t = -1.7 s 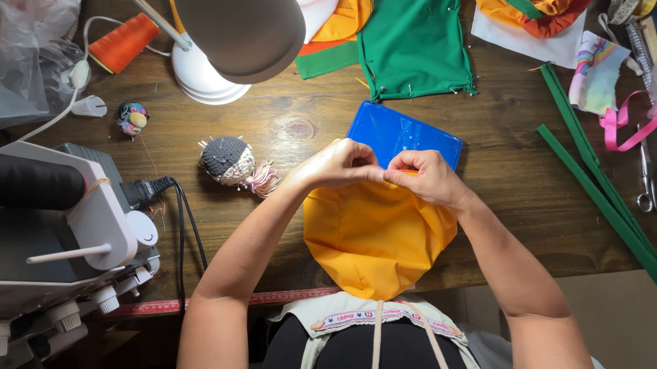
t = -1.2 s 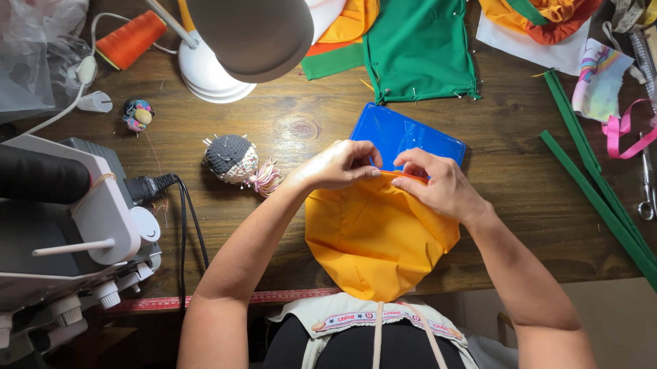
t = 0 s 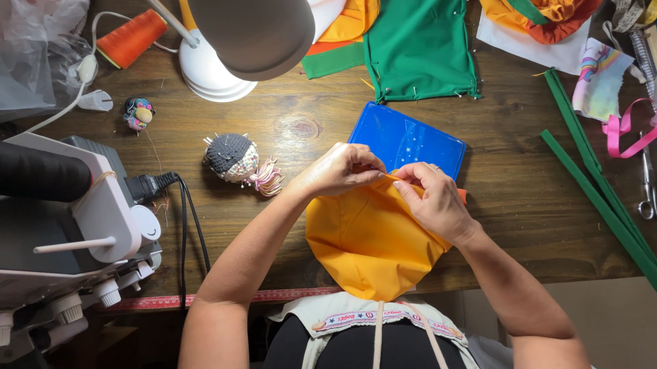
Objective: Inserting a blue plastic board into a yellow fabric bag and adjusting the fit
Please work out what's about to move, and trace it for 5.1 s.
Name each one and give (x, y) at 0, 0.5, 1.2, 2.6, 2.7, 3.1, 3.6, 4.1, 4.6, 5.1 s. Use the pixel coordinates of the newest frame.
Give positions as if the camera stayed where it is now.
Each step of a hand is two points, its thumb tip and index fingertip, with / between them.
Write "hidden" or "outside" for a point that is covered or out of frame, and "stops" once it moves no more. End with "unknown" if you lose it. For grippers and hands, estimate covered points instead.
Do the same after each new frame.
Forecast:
left hand: (382, 175)/(384, 172) (383, 174)/(381, 171) (381, 182)/(378, 184) (367, 184)/(362, 178) (368, 187)/(360, 180) (370, 194)/(364, 185) (370, 190)/(367, 186) (374, 187)/(373, 183) (372, 176)/(370, 177) (374, 180)/(376, 176)
right hand: (397, 182)/(399, 178) (396, 183)/(394, 180) (394, 176)/(389, 179) (393, 184)/(393, 176) (391, 187)/(392, 178) (388, 183)/(388, 181) (378, 185)/(378, 184) (381, 187)/(379, 183) (391, 189)/(389, 170) (389, 192)/(388, 178)

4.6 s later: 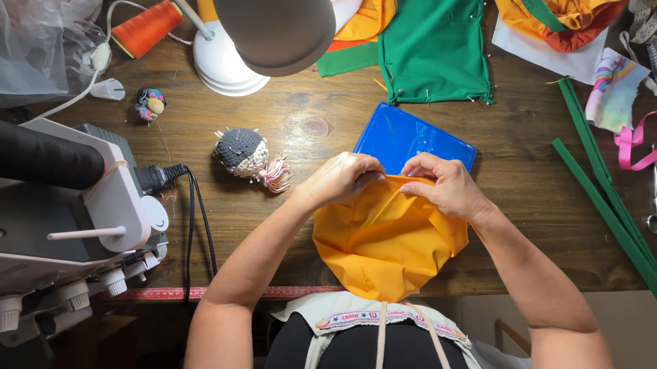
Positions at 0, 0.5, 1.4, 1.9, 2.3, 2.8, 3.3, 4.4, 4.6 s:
left hand: (383, 176)/(380, 177) (385, 181)/(387, 177) (386, 177)/(381, 180) (390, 163)/(386, 142) (389, 167)/(387, 150) (335, 215)/(336, 203) (393, 176)/(391, 170) (388, 171)/(386, 171) (383, 173)/(381, 172)
right hand: (402, 191)/(400, 171) (399, 193)/(398, 179) (392, 182)/(391, 174) (263, 164)/(264, 149) (261, 158)/(261, 144) (247, 164)/(241, 146) (243, 166)/(241, 146) (397, 151)/(406, 152) (399, 151)/(410, 152)

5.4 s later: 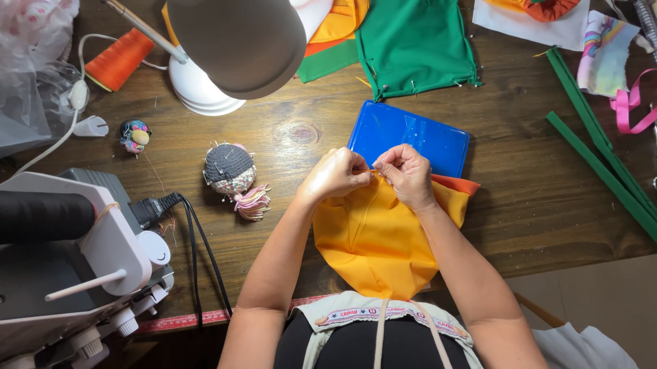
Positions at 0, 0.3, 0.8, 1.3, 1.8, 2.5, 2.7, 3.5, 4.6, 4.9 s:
left hand: (372, 178)/(366, 179) (371, 176)/(365, 179) (370, 175)/(364, 177) (373, 178)/(368, 175) (374, 177)/(371, 173) (373, 177)/(374, 169) (379, 172)/(378, 168) (417, 211)/(420, 205) (410, 179)/(406, 175) (415, 180)/(410, 176)
right hand: (375, 162)/(385, 162) (377, 159)/(388, 160) (371, 164)/(382, 165) (372, 154)/(379, 154) (370, 152)/(372, 152) (388, 154)/(390, 144) (423, 171)/(422, 164) (425, 170)/(429, 169) (434, 184)/(436, 180) (436, 184)/(435, 181)

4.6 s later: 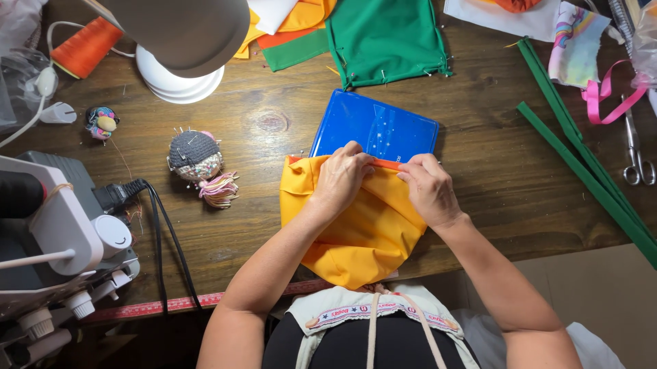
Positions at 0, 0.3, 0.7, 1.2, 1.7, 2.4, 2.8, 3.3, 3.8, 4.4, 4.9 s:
right hand: (398, 173)/(401, 170) (399, 173)/(399, 170) (392, 175)/(394, 164) (392, 166)/(396, 165) (388, 163)/(385, 162) (393, 159)/(388, 166) (381, 170)/(382, 164) (390, 170)/(393, 170) (388, 168)/(387, 173) (394, 176)/(395, 169) (395, 176)/(397, 173)

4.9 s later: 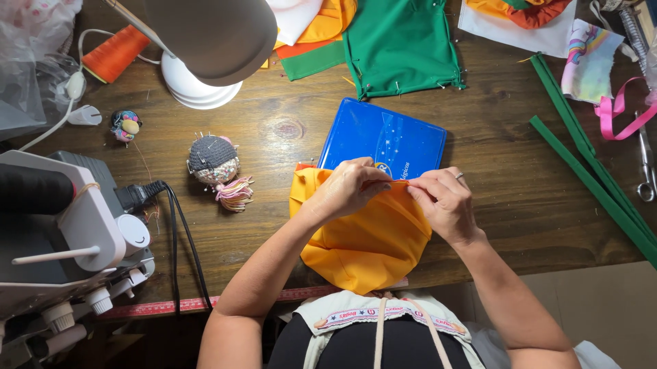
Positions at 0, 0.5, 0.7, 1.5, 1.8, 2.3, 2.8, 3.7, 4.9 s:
yellow fabric bag with orange trim: (362, 230) (356, 231) (353, 233) (362, 229) (361, 236) (355, 241) (348, 233) stops
small sewing pin: hidden hidden hidden hidden hidden hidden hidden (383, 170) (369, 167)
left hand: (389, 184)/(391, 183) (385, 182)/(385, 181) (378, 182)/(375, 185) (385, 175)/(387, 171) (381, 180)/(384, 175) (376, 178)/(379, 177) (378, 181)/(379, 179) (368, 180)/(373, 175) (368, 174)/(368, 172)
right hand: (408, 185)/(410, 182) (396, 184)/(396, 186) (394, 182)/(393, 184) (264, 165)/(263, 160) (213, 178)/(220, 175) (209, 163)/(218, 163) (298, 141)/(303, 145) (393, 159)/(399, 161) (371, 173)/(374, 179)

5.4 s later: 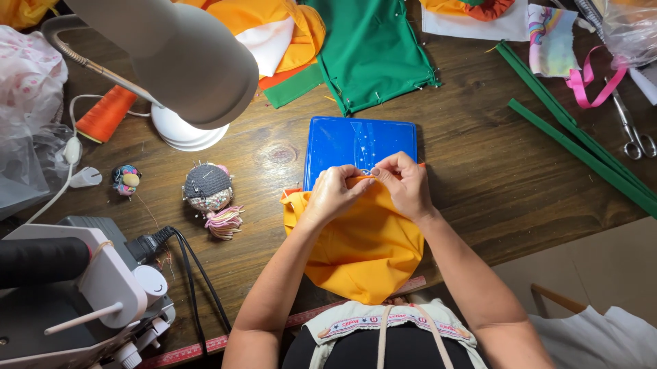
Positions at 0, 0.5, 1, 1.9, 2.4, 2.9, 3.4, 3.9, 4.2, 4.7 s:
yellow fabric bag with orange trim: (357, 241) (358, 238) (358, 240) (343, 273) (339, 275) (393, 250) (382, 257) (373, 234) (367, 235) (366, 232)
blue plastic board: (361, 161) (361, 161) (361, 161) (361, 161) (349, 188) (397, 124) (375, 141) (370, 144) (358, 152) (360, 152)
left hand: (367, 182)/(366, 179) (372, 189)/(375, 183) (374, 189)/(375, 182) (354, 217)/(356, 215) (361, 202)/(365, 203) (348, 222)/(352, 214) (336, 190)/(347, 191) (294, 178)/(294, 178) (314, 191)/(307, 178) (359, 183)/(347, 191)
right hand: (374, 167)/(379, 170) (365, 165)/(370, 165) (380, 182)/(379, 163) (426, 203)/(434, 202) (376, 165)/(395, 173) (460, 112)/(436, 66) (423, 152)/(396, 118) (410, 145)/(389, 128) (395, 141)/(391, 131) (380, 189)/(382, 187)

